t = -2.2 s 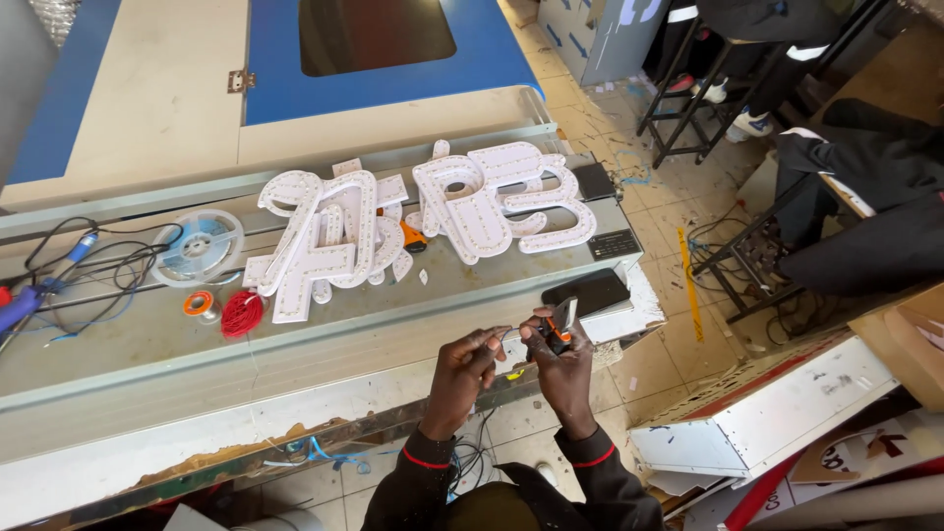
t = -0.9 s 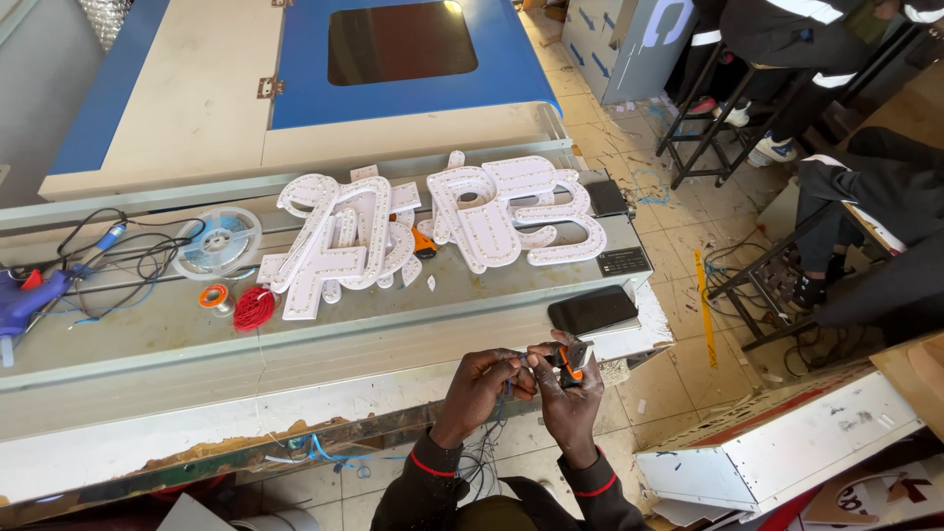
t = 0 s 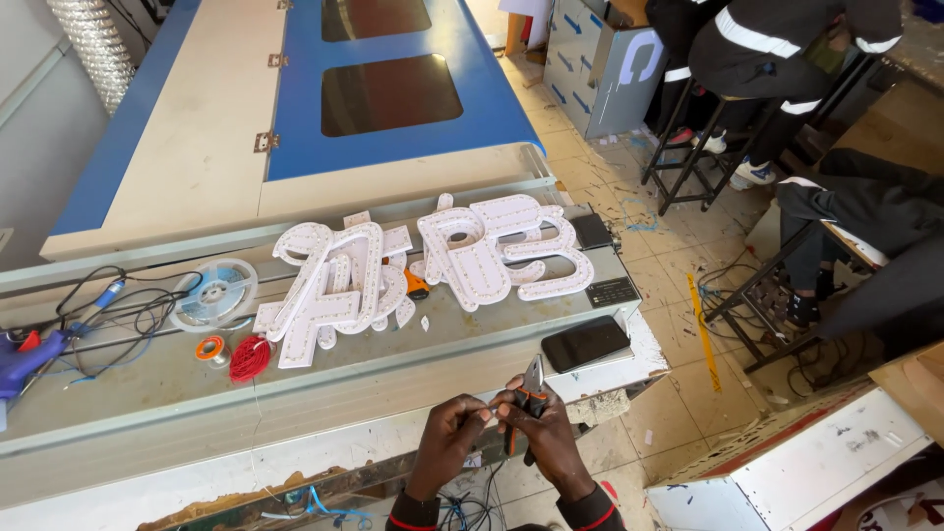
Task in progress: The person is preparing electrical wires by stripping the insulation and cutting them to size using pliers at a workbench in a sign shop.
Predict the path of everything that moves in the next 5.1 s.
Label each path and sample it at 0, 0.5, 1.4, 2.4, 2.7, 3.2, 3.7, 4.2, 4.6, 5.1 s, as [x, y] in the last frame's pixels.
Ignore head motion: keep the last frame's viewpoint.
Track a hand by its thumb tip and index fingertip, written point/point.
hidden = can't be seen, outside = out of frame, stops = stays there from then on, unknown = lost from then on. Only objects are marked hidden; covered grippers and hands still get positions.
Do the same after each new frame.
orange and black pliers: [528, 398] [513, 398] [472, 331] [601, 325] [564, 322] [575, 287] [549, 279] [550, 253] stops
long thin blue and black wire: [491, 409] [473, 405] [384, 389] [519, 368] [461, 342] [471, 315] [450, 312] [469, 295] [463, 286] [461, 286]
left hand: [489, 411]/[492, 418] [475, 412]/[475, 425] [335, 437]/[348, 438] [468, 407]/[478, 398] [390, 350]/[409, 344] [399, 344]/[410, 335] [387, 349]/[401, 342] [417, 330]/[428, 323] [404, 315]/[411, 313] [410, 315]/[421, 313]
right hand: [501, 404]/[507, 387] [478, 405]/[486, 389] [431, 340]/[449, 327] [574, 324]/[585, 315] [534, 332]/[540, 321] [545, 293]/[558, 282] [525, 274]/[539, 268] [528, 249]/[538, 241] [522, 253]/[529, 242] [522, 252]/[530, 246]

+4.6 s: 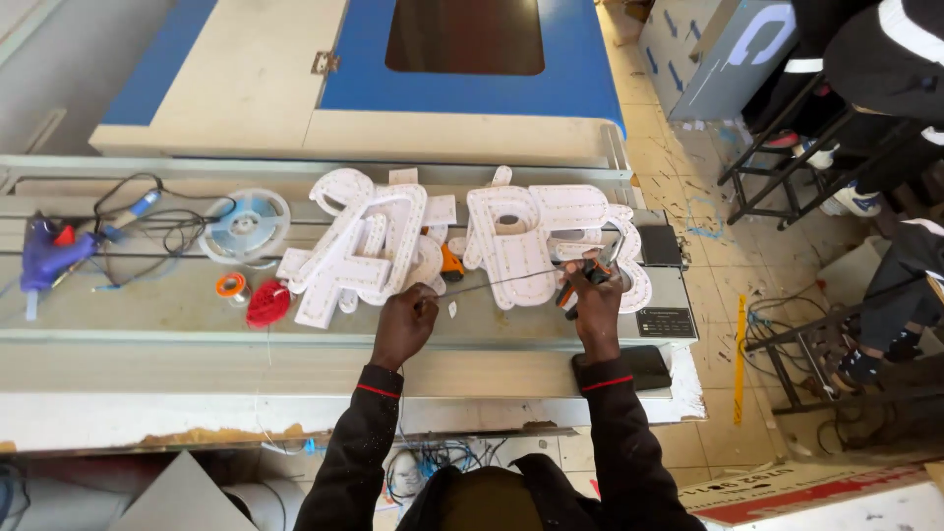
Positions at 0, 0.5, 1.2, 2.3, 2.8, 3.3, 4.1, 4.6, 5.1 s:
orange and black pliers: [597, 270] [598, 266] [584, 286] [485, 309] [487, 317] [486, 319] [492, 331] [497, 343] [513, 343]
long thin blue and black wire: [499, 282] [496, 282] [445, 283] [474, 300] [479, 305] [471, 308] [434, 342] [462, 331] [440, 317]
left hand: [429, 300]/[437, 298] [436, 301]/[447, 301] [435, 299]/[445, 296] [468, 301]/[473, 304] [471, 307]/[477, 308] [467, 304]/[476, 307] [448, 314]/[453, 311] [478, 310]/[481, 308] [455, 301]/[455, 299]
right hand: [572, 260]/[584, 249] [572, 259]/[583, 253] [560, 286]/[563, 276] [476, 325]/[480, 295] [475, 321]/[480, 308] [474, 325]/[487, 330] [500, 341]/[496, 319] [505, 356]/[502, 335] [503, 357]/[505, 338]

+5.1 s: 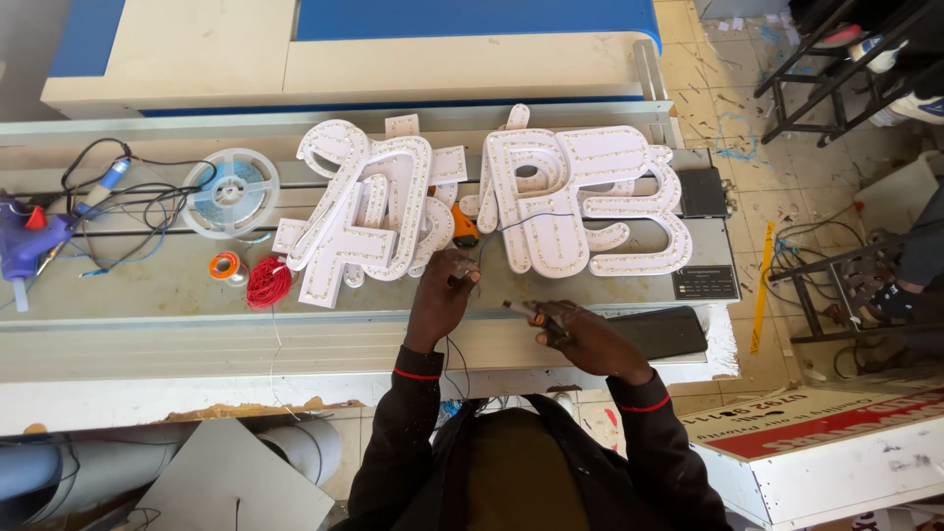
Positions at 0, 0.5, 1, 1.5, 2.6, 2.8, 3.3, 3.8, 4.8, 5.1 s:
orange and black pliers: [540, 317] [520, 300] [505, 314] [594, 253] [577, 236] [591, 255] [628, 257] [616, 259] [521, 295] [506, 296]
long thin blue and black wire: [457, 288] [488, 317] [474, 335] [523, 302] [478, 276] [484, 279] [521, 272] [514, 270] [495, 271] [484, 276]
left hand: [474, 270]/[473, 267] [482, 317]/[481, 314] [470, 336]/[467, 333] [478, 340]/[485, 331] [409, 311]/[424, 306] [411, 298]/[427, 293] [446, 280]/[462, 278] [440, 276]/[451, 271] [481, 277]/[490, 276] [473, 287]/[482, 288]
right hand: [530, 334]/[530, 310] [496, 322]/[500, 297] [482, 322]/[484, 299] [565, 263]/[574, 240] [548, 239]/[561, 219] [562, 257]/[574, 238] [599, 259]/[608, 242] [592, 259]/[598, 241] [509, 309]/[514, 277] [497, 312]/[505, 274]

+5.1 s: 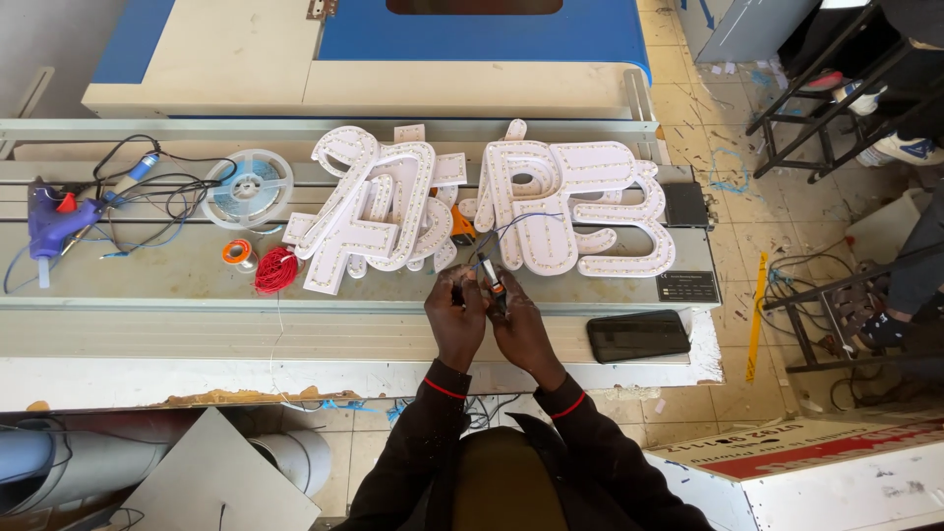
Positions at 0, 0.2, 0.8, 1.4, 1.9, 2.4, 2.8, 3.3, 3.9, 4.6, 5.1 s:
orange and black pliers: [496, 288] [493, 288] [477, 279] [471, 284] [474, 288] [476, 288] [475, 284] [484, 257] [511, 312] [514, 281] [604, 234]
long thin blue and black wire: [475, 265] [474, 265] [464, 275] [456, 291] [458, 292] [455, 295] [447, 305] [448, 316] [454, 315] [478, 304] [513, 277]
left hand: [463, 273]/[472, 275] [472, 273]/[478, 274] [460, 273]/[466, 276] [456, 280]/[466, 279] [457, 286]/[465, 286] [455, 279]/[466, 281] [458, 285]/[464, 284] [452, 284]/[457, 281] [460, 286]/[468, 285] [481, 303]/[482, 285] [457, 312]/[471, 308]
right hand: [487, 302]/[496, 267] [489, 304]/[489, 268] [475, 302]/[475, 264] [472, 303]/[476, 268] [473, 302]/[483, 276] [475, 303]/[476, 279] [483, 296]/[473, 271] [506, 284]/[489, 252] [512, 329]/[525, 316] [491, 298]/[497, 274] [572, 239]/[586, 222]

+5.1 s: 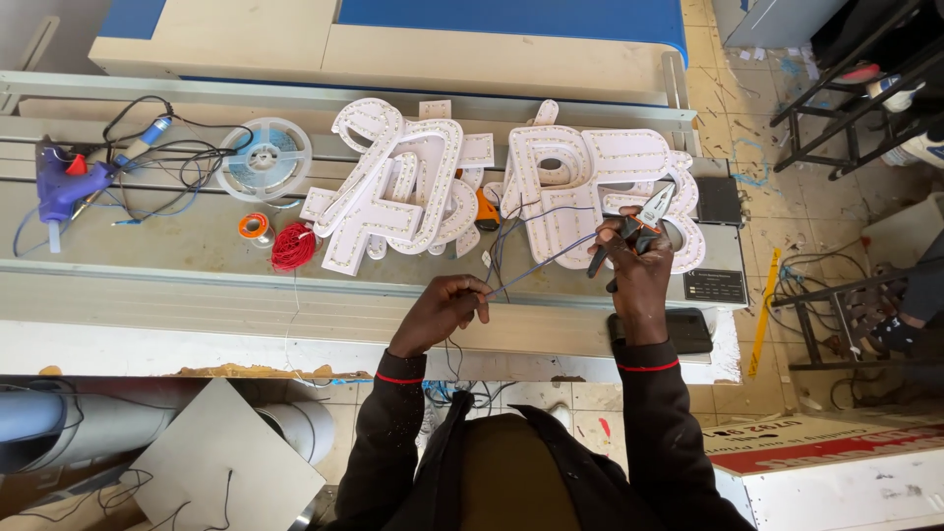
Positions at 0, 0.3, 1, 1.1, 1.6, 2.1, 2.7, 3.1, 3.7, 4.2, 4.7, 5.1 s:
orange and black pliers: [640, 226] [630, 230] [502, 287] [500, 287] [503, 286] [496, 287] [500, 269] [514, 230] [525, 257] [542, 279] [550, 271] [551, 270]
long thin blue and black wire: [541, 265] [539, 266] [482, 265] [479, 266] [481, 274] [479, 277] [480, 258] [475, 274] [457, 280] [481, 271] [465, 284] [485, 290]
left hand: [482, 299]/[496, 295] [477, 300]/[491, 298] [473, 268]/[465, 233] [474, 265]/[466, 232] [486, 277]/[478, 246] [475, 279]/[484, 278] [482, 257]/[491, 261] [484, 248]/[492, 253] [464, 250]/[471, 246] [498, 242]/[504, 239] [473, 246]/[474, 245] [493, 275]/[498, 275]
right hand: [606, 229]/[622, 212] [601, 232]/[614, 216] [492, 305]/[490, 280] [488, 307]/[492, 276] [492, 308]/[494, 276] [486, 307]/[492, 272] [494, 286]/[494, 249] [518, 248]/[510, 216] [557, 266]/[517, 244] [548, 297]/[542, 273] [547, 279]/[532, 252] [540, 282]/[526, 261]

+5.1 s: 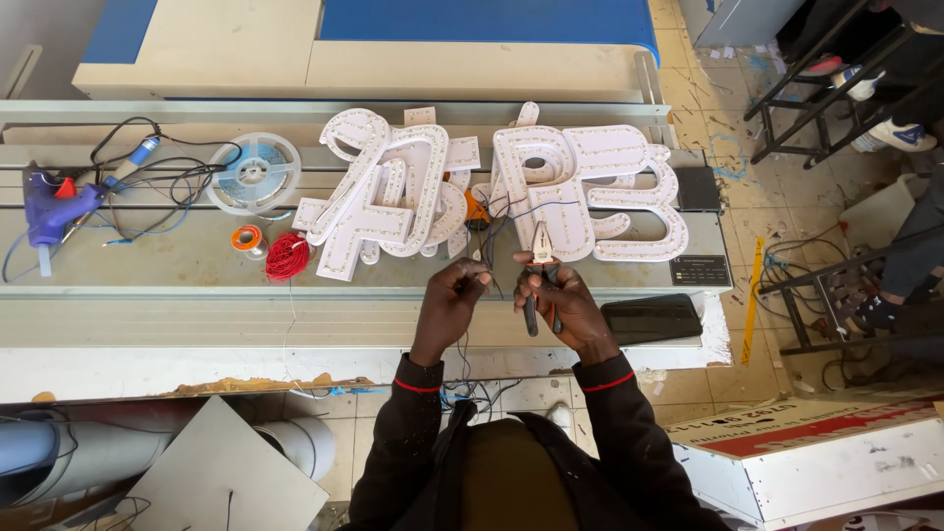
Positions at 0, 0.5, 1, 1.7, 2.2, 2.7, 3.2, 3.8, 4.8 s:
orange and black pliers: [543, 265] [550, 265] [544, 273] [646, 234] [573, 255] [510, 283] [507, 288] [504, 262] [507, 223]
long thin blue and black wire: [479, 288] [495, 293] [512, 302] [559, 279] [462, 271] [487, 260] [485, 273] [482, 262] [445, 271]
left hand: [486, 273]/[492, 273] [502, 289]/[505, 272] [513, 301]/[510, 277] [502, 314]/[514, 309] [454, 260]/[460, 252] [483, 260]/[478, 223] [488, 278]/[464, 216] [480, 264]/[489, 255] [444, 247]/[461, 257]
right hand: [533, 277]/[518, 258] [528, 285]/[528, 256] [521, 287]/[523, 263] [621, 236]/[631, 216] [560, 260]/[563, 238] [494, 302]/[502, 269] [498, 312]/[498, 274] [500, 275]/[500, 248] [527, 249]/[502, 224]

